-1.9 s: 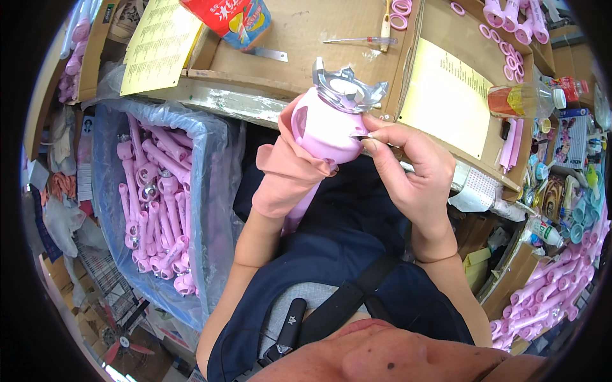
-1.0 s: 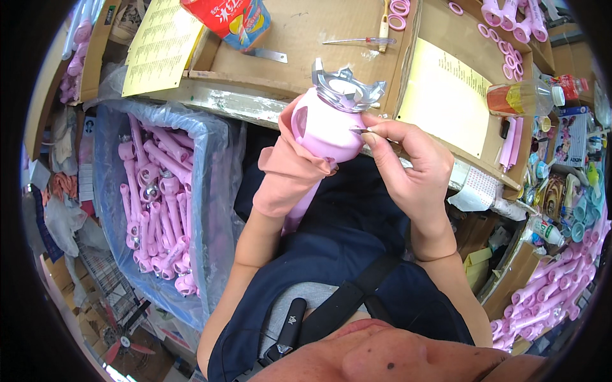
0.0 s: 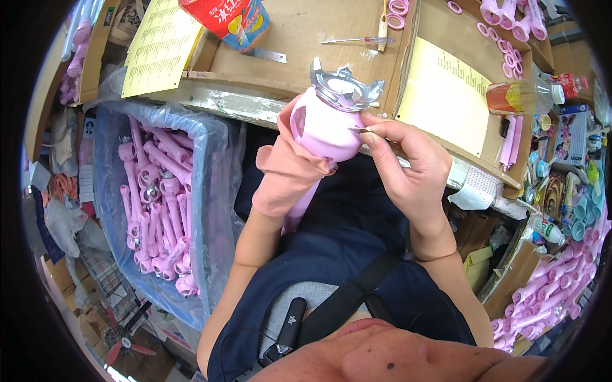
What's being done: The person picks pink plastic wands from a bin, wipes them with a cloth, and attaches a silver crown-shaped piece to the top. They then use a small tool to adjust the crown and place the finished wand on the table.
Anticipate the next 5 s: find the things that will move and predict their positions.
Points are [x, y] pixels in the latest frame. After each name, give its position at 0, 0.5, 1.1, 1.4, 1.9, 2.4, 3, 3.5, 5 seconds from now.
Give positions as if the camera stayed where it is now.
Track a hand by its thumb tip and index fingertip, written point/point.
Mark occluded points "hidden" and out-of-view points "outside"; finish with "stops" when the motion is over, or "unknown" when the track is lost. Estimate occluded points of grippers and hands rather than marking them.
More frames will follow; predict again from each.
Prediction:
pink wand with silver crown: [321, 146] [321, 146] [321, 146] [322, 146] [322, 146] [311, 142] [307, 141] [316, 142] [242, 146]
small metal blade tool: [370, 132] [369, 136] [369, 134] [369, 134] [379, 127] [462, 174] [485, 219] [419, 172] hidden
left hand: [338, 165]/[293, 101] [340, 167]/[294, 101] [341, 165]/[295, 100] [341, 166]/[293, 100] [337, 165]/[296, 102] [317, 150]/[281, 98] [314, 140]/[287, 88] [318, 147]/[287, 100] [236, 181]/[263, 150]
right hand: [367, 136]/[371, 129] [367, 138]/[371, 130] [366, 137]/[370, 128] [366, 137]/[370, 130] [375, 133]/[378, 122] [463, 177]/[467, 172] [502, 213]/[497, 211] [422, 176]/[425, 173] [330, 236]/[308, 223]

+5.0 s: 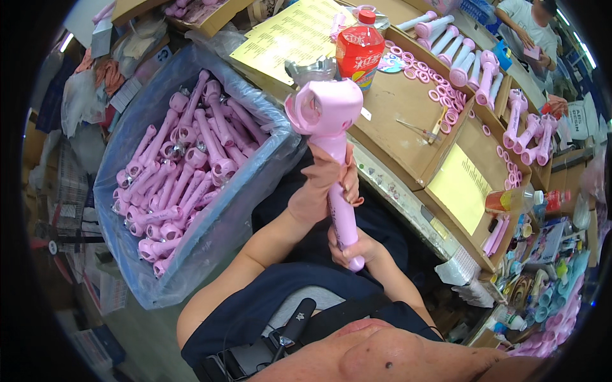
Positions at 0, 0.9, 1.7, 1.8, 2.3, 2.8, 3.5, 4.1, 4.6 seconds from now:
pink wand with silver crown: [331, 153] [394, 148] [396, 152] [396, 159] [407, 155] [359, 194] [356, 176] [351, 158] [348, 152]
left hand: [332, 167]/[348, 161] [350, 206]/[361, 226] [360, 189]/[368, 216] [356, 187]/[370, 224] [359, 188]/[372, 212] [312, 147]/[335, 135] [332, 161]/[342, 148] [359, 177]/[355, 173] [352, 164]/[350, 161]
right hand: [350, 253]/[331, 240] [417, 113]/[392, 116] [396, 126]/[389, 129] [403, 128]/[389, 126] [407, 147]/[391, 141] [370, 183]/[353, 181] [372, 156]/[354, 169] [368, 134]/[378, 111] [385, 150]/[400, 110]

